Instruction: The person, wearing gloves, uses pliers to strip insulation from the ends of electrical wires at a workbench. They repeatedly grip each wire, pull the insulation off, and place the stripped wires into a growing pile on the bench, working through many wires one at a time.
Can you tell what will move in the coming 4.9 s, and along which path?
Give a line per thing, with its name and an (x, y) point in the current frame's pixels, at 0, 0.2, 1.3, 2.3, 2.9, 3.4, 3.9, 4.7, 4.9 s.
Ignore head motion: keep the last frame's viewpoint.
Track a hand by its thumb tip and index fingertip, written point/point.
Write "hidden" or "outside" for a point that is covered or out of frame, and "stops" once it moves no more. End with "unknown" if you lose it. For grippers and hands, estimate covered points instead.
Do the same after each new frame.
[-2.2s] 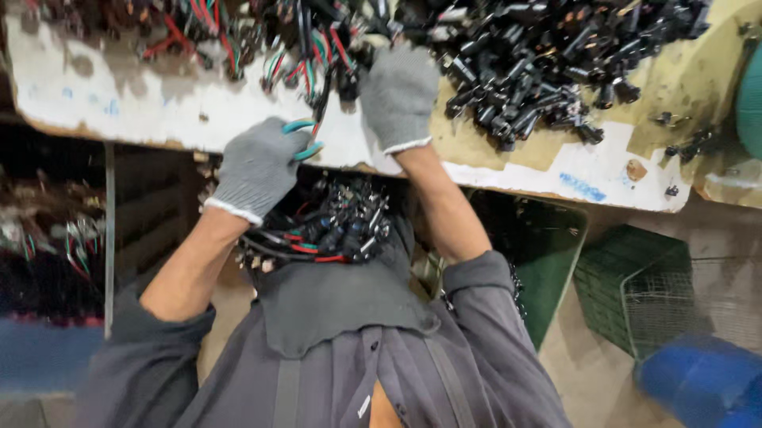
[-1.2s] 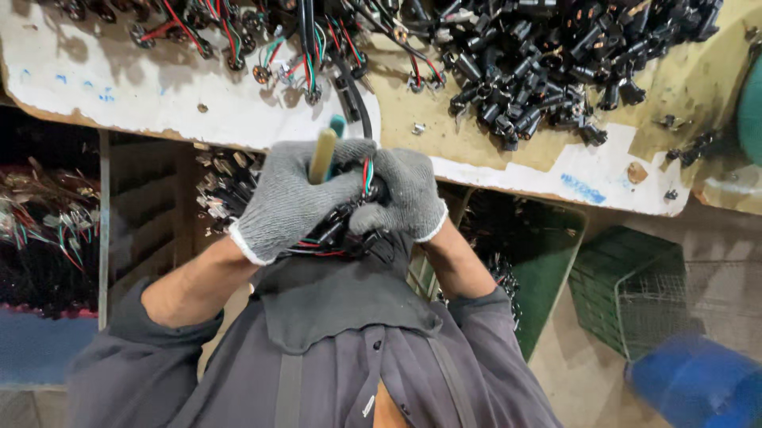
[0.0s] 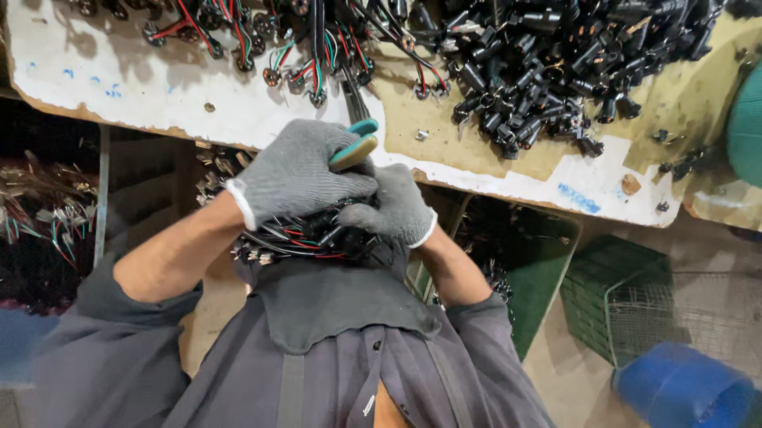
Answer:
teal and yellow handled pliers: (355, 144) (335, 144) (361, 142) (333, 127) (355, 145) (346, 145) (341, 149) (242, 46) (308, 80)
black cable with red and green wires: (355, 101) (367, 125) (373, 110) (361, 100) (368, 102) (372, 109) (343, 89) (279, 245) hidden
black lock cylinder: (376, 200) (376, 200) (389, 177) (387, 174) (374, 187) (376, 185) hidden hidden hidden
left hand: (365, 192)/(364, 176) (373, 187)/(360, 164) (379, 175)/(378, 158) (364, 159)/(360, 157) (372, 178)/(369, 164) (366, 181)/(352, 165) (376, 158)/(376, 175) (277, 57)/(253, 54) (334, 92)/(303, 84)
right hand: (337, 221)/(342, 165) (345, 224)/(358, 174) (356, 186)/(365, 155) (369, 200)/(376, 173) (346, 198)/(345, 171) (353, 196)/(348, 161) (341, 193)/(345, 178) (369, 291)/(342, 263) (344, 133)/(366, 103)

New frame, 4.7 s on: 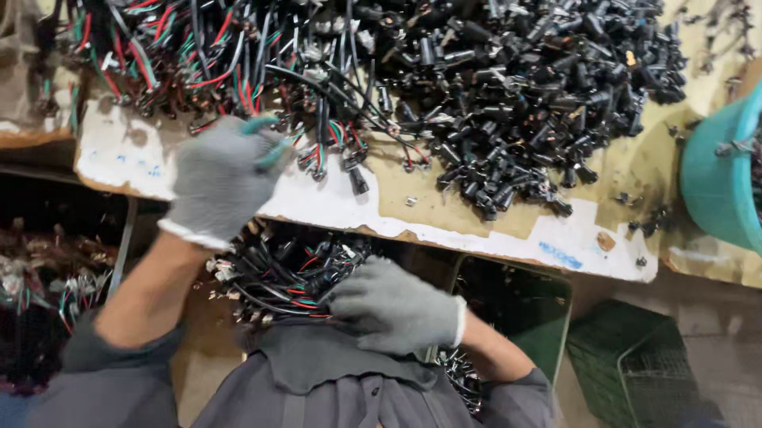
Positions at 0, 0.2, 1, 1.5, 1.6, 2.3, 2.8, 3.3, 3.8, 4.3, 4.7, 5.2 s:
teal and yellow handled pliers: (267, 140) (315, 163) (316, 171) (315, 184) (314, 184) (329, 223) (345, 232) (400, 396) (284, 180) (294, 179) (253, 179) (329, 232)
black cable with red and green wires: (321, 119) (321, 119) (321, 119) (321, 119) (323, 123) (355, 174) (346, 175) (284, 238) hidden hidden hidden hidden
black lock cylinder: (357, 181) (357, 181) (439, 217) (388, 252) (387, 253) (375, 250) (371, 252) hidden hidden hidden hidden hidden
black cable with red and green wires: hidden hidden hidden hidden hidden hidden hidden hidden hidden (326, 140) (327, 149) (380, 188)
black lock cylinder: hidden hidden hidden hidden hidden hidden hidden hidden hidden (439, 120) (385, 231) (372, 259)
left hand: (293, 147)/(275, 145) (336, 172)/(310, 166) (329, 179)/(316, 166) (315, 187)/(316, 180) (324, 191)/(324, 186) (348, 246)/(358, 238) (351, 251)/(365, 240) (394, 357)/(396, 336) (306, 196)/(298, 188) (308, 205)/(299, 179) (304, 206)/(305, 178) (354, 249)/(361, 220)
right hand: (369, 347)/(343, 319) (344, 205)/(363, 179) (452, 216)/(423, 214) (372, 252)/(381, 250) (362, 252)/(379, 248) (347, 283)/(371, 237) (343, 270)/(343, 239) (329, 301)/(344, 286) (398, 151)/(407, 134) (423, 106)/(438, 101) (359, 227)/(381, 216) (349, 271)/(356, 239)

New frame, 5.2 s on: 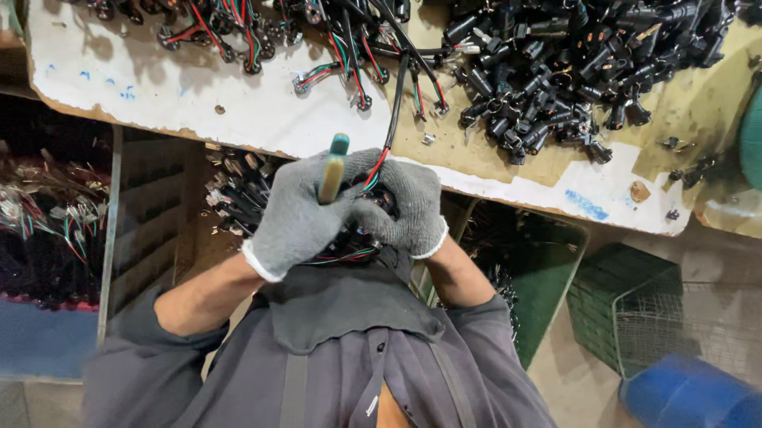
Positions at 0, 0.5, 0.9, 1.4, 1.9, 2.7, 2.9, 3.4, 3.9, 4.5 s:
teal and yellow handled pliers: (333, 168) (332, 170) (322, 162) (351, 176) (347, 179) (313, 224) (389, 295) (305, 97) (299, 76) (355, 169)
black cable with red and green wires: (394, 117) (362, 126) (352, 124) (361, 128) (358, 126) (335, 144) (289, 197) hidden hidden hidden
black lock cylinder: (381, 200) (384, 208) (388, 208) (397, 219) (395, 210) hidden hidden hidden hidden hidden
black lock cylinder: hidden hidden hidden hidden hidden hidden hidden hidden (467, 151) (392, 206)
left hand: (361, 188)/(370, 155) (359, 201)/(370, 194) (363, 185)/(363, 190) (382, 198)/(374, 187) (387, 198)/(384, 184) (381, 268)/(375, 260) (382, 268)/(387, 249) (318, 115)/(307, 106) (337, 96)/(334, 65) (387, 190)/(399, 162)
right hand: (355, 213)/(363, 176) (355, 222)/(372, 185) (360, 236)/(382, 197) (366, 242)/(390, 201) (366, 243)/(390, 191) (343, 252)/(354, 223) (349, 271)/(349, 241) (473, 78)/(482, 62) (437, 130)/(451, 129) (371, 238)/(378, 174)

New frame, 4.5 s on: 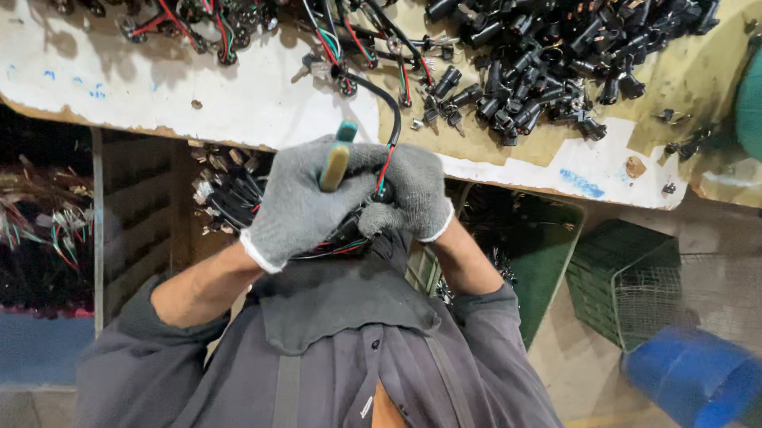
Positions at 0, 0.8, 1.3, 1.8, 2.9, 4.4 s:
teal and yellow handled pliers: (338, 157) (310, 27) (308, 109) (294, 101) (311, 170) (300, 105)
black cable with red and green wires: (391, 109) (292, 245) hidden hidden hidden hidden
black cable with red and green wires: hidden hidden (300, 57) (299, 54) (356, 108) hidden
black lock cylinder: (445, 83) (445, 83) (448, 83) (451, 83) (366, 205) hidden
black lock cylinder: hidden hidden hidden hidden (461, 104) (476, 114)
left hand: (373, 178)/(384, 148) (357, 42)/(313, 52) (330, 117)/(307, 114) (316, 114)/(297, 116) (354, 190)/(358, 160) (303, 135)/(297, 117)
right hand: (360, 228)/(364, 162) (342, 263)/(354, 232) (421, 65)/(453, 66) (431, 82)/(460, 69) (343, 241)/(338, 165) (454, 102)/(482, 92)

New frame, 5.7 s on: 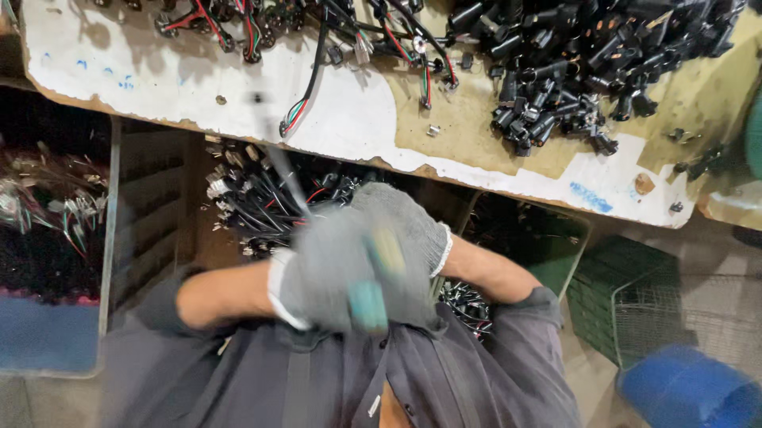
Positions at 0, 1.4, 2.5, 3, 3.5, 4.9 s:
teal and yellow handled pliers: (375, 279) (273, 112) (370, 257) (424, 81) (424, 73) (357, 158)
black cable with red and green wires: (317, 65) (363, 90) (318, 140) hidden hidden hidden
black cable with red and green wires: hidden hidden hidden hidden (373, 12) (416, 116)
black lock cylinder: hidden hidden hidden hidden (490, 43) (403, 196)
left hand: (384, 305)/(384, 272) (332, 165)/(336, 128) (407, 314)/(417, 290) (440, 91)/(419, 84) (430, 95)/(418, 71) (389, 184)/(395, 159)
right hand: (340, 260)/(345, 237) (353, 203)/(353, 180) (355, 225)/(355, 180) (378, 194)/(391, 169) (491, 79)/(492, 70) (375, 228)/(373, 158)

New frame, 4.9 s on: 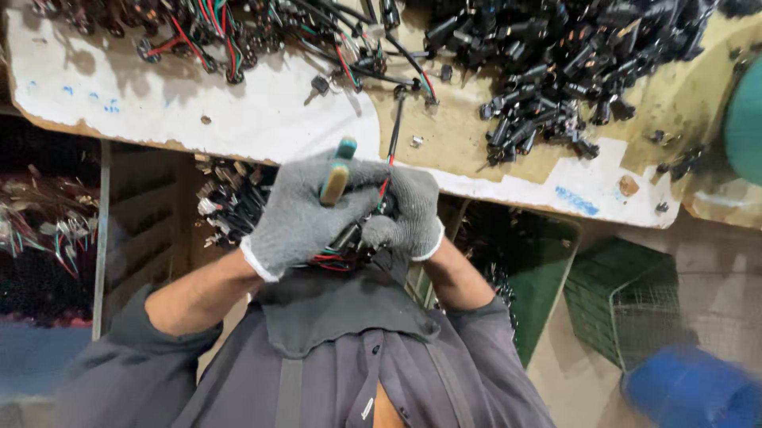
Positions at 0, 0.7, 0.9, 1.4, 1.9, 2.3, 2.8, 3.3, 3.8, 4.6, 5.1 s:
teal and yellow handled pliers: (339, 171) (206, 190) (350, 308) (334, 48) (318, 130) (309, 118) (312, 154) (352, 163) (286, 148) (292, 158) (262, 133)
black cable with red and green wires: (395, 128) (371, 143) (312, 160) hidden hidden hidden hidden hidden hidden hidden hidden
black lock cylinder: (387, 207) (365, 226) hidden hidden hidden hidden hidden hidden hidden hidden hidden
black cable with red and green wires: hidden hidden hidden hidden (318, 77) (320, 77) (358, 95) (389, 118) (362, 117) (329, 115) (326, 129)
black lock cylinder: hidden hidden hidden hidden (395, 10) (456, 108) (391, 196) (389, 200) (403, 178) (388, 171) (409, 185)
left hand: (372, 196)/(377, 171) (323, 228)/(324, 227) (376, 290)/(381, 278) (353, 68)/(329, 67) (315, 133)/(313, 126) (327, 132)/(326, 112) (365, 184)/(368, 144) (385, 185)/(393, 150) (305, 160)/(291, 158) (315, 170)/(294, 165) (298, 148)/(273, 153)
right hand: (359, 239)/(357, 171) (347, 237)/(363, 214) (347, 246)/(351, 229) (375, 77)/(393, 44) (393, 20)/(410, 1) (468, 112)/(445, 105) (370, 202)/(385, 186) (364, 209)/(370, 170) (376, 176)/(399, 167) (367, 169)/(385, 163) (389, 179)/(404, 169)

